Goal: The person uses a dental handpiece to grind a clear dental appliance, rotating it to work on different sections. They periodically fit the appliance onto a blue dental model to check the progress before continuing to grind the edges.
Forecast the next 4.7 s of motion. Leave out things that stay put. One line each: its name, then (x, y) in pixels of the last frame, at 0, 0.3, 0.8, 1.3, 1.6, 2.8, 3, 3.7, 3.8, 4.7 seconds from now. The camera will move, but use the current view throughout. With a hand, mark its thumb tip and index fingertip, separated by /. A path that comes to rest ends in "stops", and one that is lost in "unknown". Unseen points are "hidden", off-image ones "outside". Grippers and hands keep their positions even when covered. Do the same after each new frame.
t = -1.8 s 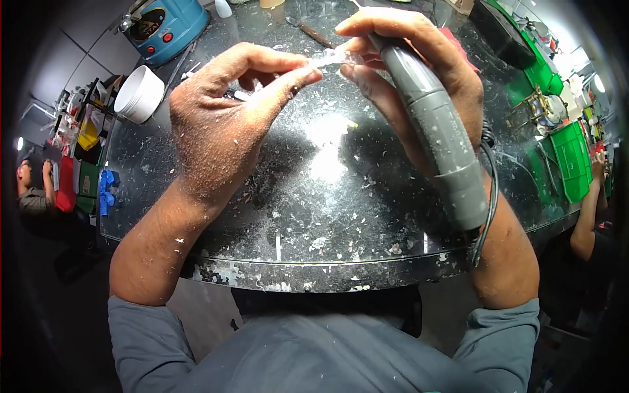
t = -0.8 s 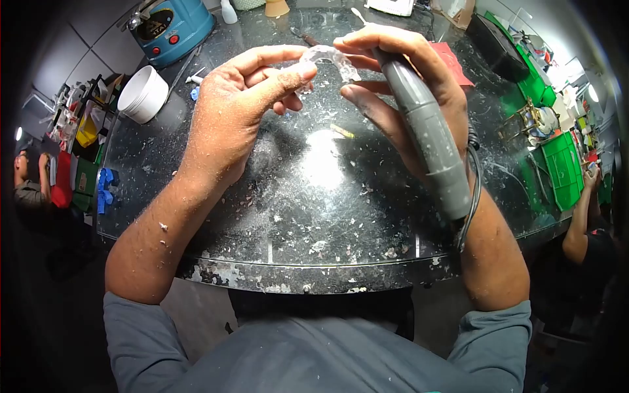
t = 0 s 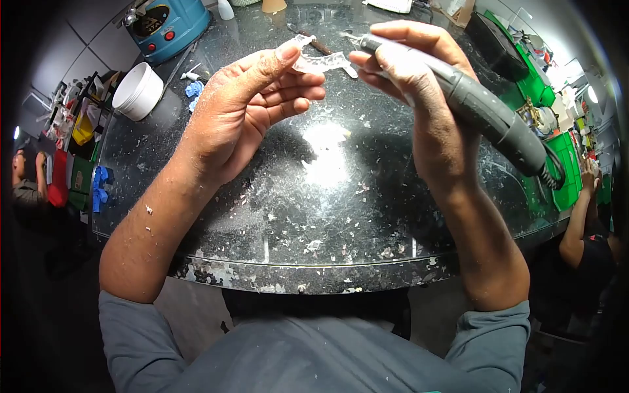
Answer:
gray rotary handpiece: (467, 98) (472, 106) (469, 110) (465, 120) (464, 135) (452, 144) (451, 146) (472, 97) (471, 94) (457, 128)
clear dental appliance: (319, 62) (317, 61) (316, 63) (312, 65) (312, 65) (308, 55) (306, 56) (338, 71) (339, 72) (318, 48)
left hand: (276, 49)/(304, 52) (273, 49)/(304, 58) (272, 52)/(304, 59) (279, 56)/(302, 65) (282, 59)/(305, 67) (289, 69)/(291, 66) (292, 71)/(293, 67) (309, 76)/(321, 61) (300, 67)/(318, 54) (297, 66)/(306, 57)
right hand: (404, 43)/(380, 25) (409, 54)/(387, 39) (392, 66)/(375, 51) (371, 84)/(368, 52) (367, 89)/(364, 55) (361, 93)/(364, 49) (357, 91)/(361, 51) (374, 50)/(380, 25) (375, 50)/(375, 31) (366, 82)/(365, 48)

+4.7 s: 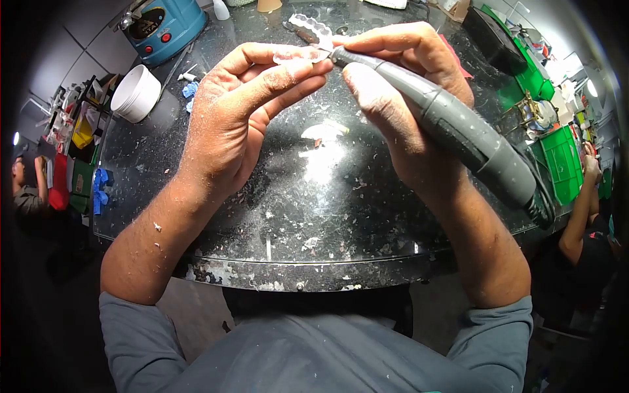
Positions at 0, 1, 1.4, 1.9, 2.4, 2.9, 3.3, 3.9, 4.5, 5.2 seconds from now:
gray rotary handpiece: (452, 120) (402, 155) (418, 144) (457, 81) (456, 112) (456, 111) (483, 108) (485, 109) (432, 133) (434, 103)
clear dental appliance: (310, 44) (299, 46) (302, 45) (322, 57) (331, 50) (326, 52) (318, 45) (317, 51) (327, 74) (326, 62)
left hand: (289, 63)/(298, 54) (298, 74)/(298, 63) (303, 72)/(298, 61) (297, 80)/(298, 59) (304, 76)/(307, 46) (304, 78)/(304, 48) (302, 76)/(301, 55) (295, 81)/(299, 56) (317, 87)/(318, 66) (191, 42)/(197, 0)
right hand: (357, 76)/(356, 42) (315, 107)/(320, 59) (329, 89)/(341, 42) (369, 59)/(367, 22) (376, 61)/(373, 31) (380, 59)/(381, 32) (376, 76)/(383, 34) (370, 74)/(377, 33) (341, 79)/(339, 38) (357, 61)/(364, 25)

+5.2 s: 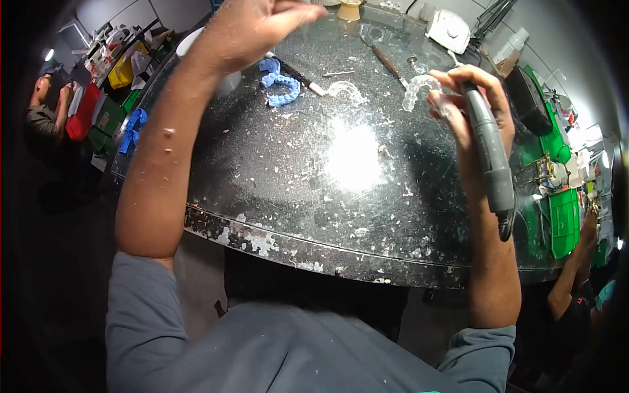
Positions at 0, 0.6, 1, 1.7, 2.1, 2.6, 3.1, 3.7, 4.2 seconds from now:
gray rotary handpiece: (487, 142) (476, 149) (480, 156) (451, 152) (448, 156) (449, 156) (474, 141) (470, 147) (469, 146)
clear dental appliance: (419, 87) (405, 98) (404, 104) (403, 119) (405, 122) (404, 121) (405, 106) (402, 107) (396, 107)
blue dental model: (283, 90) (306, 102) (360, 100) (398, 126) (405, 128) (407, 127) (415, 112) (413, 113) (407, 112)
left hand: (312, 22)/outside (295, 91)/(299, 79) (350, 95)/(349, 84) (393, 106)/(396, 111) (398, 118)/(399, 119) (401, 116)/(402, 116) (398, 93)/(402, 104) (398, 94)/(406, 97) (393, 90)/(403, 95)
right hand: (442, 95)/(455, 70) (427, 102)/(440, 75) (425, 108)/(440, 74) (413, 115)/(415, 90) (415, 119)/(412, 89) (417, 118)/(417, 88) (423, 103)/(428, 87) (422, 104)/(431, 83) (422, 103)/(430, 82)

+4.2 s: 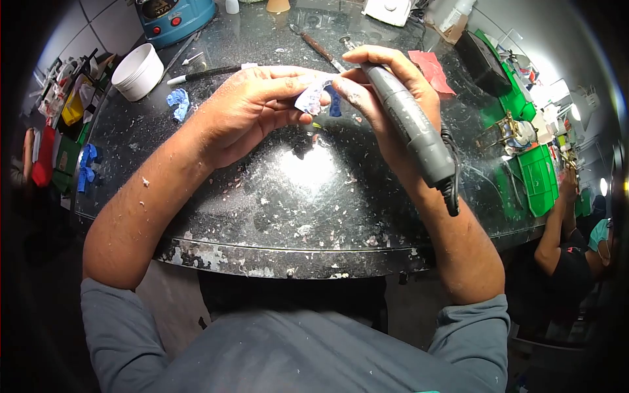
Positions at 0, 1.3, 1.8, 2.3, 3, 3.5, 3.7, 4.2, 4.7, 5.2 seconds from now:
gray rotary handpiece: (407, 118) (426, 96) (408, 102) (411, 105) (414, 105) (440, 131) (437, 136) (445, 149) (446, 144) (454, 147)
clear dental appliance: (316, 91) (325, 65) (325, 77) (327, 83) (337, 92) (330, 73) (327, 82) (328, 90) (328, 58) (344, 59)
blue dental model: (319, 95) (326, 71) (326, 82) (332, 92) (340, 98) (328, 75) (324, 84) (326, 93) (326, 60) (344, 62)
left hand: (309, 75)/(327, 77) (315, 70)/(323, 103) (312, 62)/(310, 106) (323, 68)/(319, 110) (322, 73)/(320, 112) (331, 90)/(319, 100) (328, 110)/(320, 68) (333, 125)/(326, 79) (323, 80)/(323, 62) (338, 86)/(343, 95)
right hand: (344, 81)/(350, 57) (353, 68)/(351, 59) (339, 78)/(339, 62) (340, 76)/(342, 63) (342, 76)/(345, 59) (348, 90)/(367, 56) (344, 98)/(374, 57) (346, 110)/(389, 75) (363, 86)/(398, 48) (365, 85)/(411, 50)

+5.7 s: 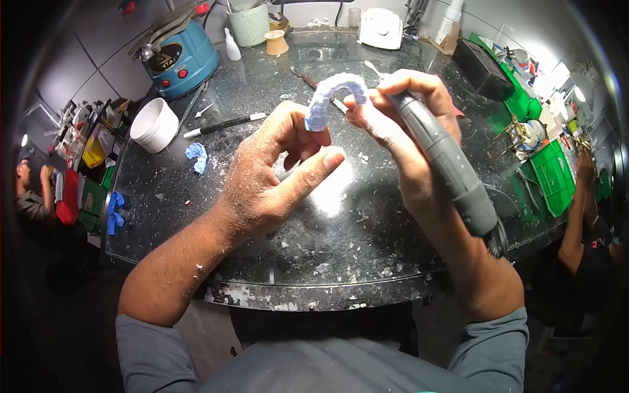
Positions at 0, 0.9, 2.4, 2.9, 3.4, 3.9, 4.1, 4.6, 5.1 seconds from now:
gray rotary handpiece: (447, 162) (432, 151) (420, 171) (438, 172) (441, 166) (432, 178) (425, 167) (424, 181) (424, 184)
clear dental appliance: (334, 87) (335, 112) (330, 138) (330, 114) (337, 110) (332, 114) (321, 113) (308, 122) (307, 125)
blue dental model: (333, 91) (332, 117) (328, 141) (328, 117) (337, 113) (330, 118) (320, 117) (308, 125) (307, 129)
left hand: (328, 147)/(328, 141) (320, 141)/(313, 128) (324, 157)/(317, 119) (323, 145)/(325, 107) (317, 135)/(323, 103) (314, 126)/(323, 115) (298, 105)/(320, 122) (288, 100)/(307, 140) (297, 104)/(307, 147)
right hand: (371, 112)/(385, 85) (354, 124)/(369, 91) (345, 145)/(354, 110) (360, 130)/(373, 92) (366, 123)/(388, 80) (354, 134)/(373, 91) (351, 127)/(367, 88) (337, 154)/(358, 101) (338, 152)/(358, 103)

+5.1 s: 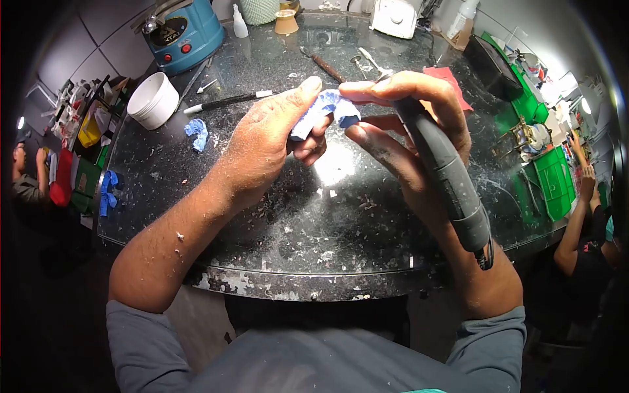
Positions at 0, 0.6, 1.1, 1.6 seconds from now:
gray rotary handpiece: (447, 174) (452, 156) (444, 144) (448, 132)
left hand: (315, 80)/(321, 127) (305, 71)/(320, 116) (314, 76)/(325, 109) (311, 74)/(318, 117)
right hand: (357, 133)/(386, 83) (375, 108)/(387, 75) (371, 108)/(377, 78) (376, 99)/(374, 80)

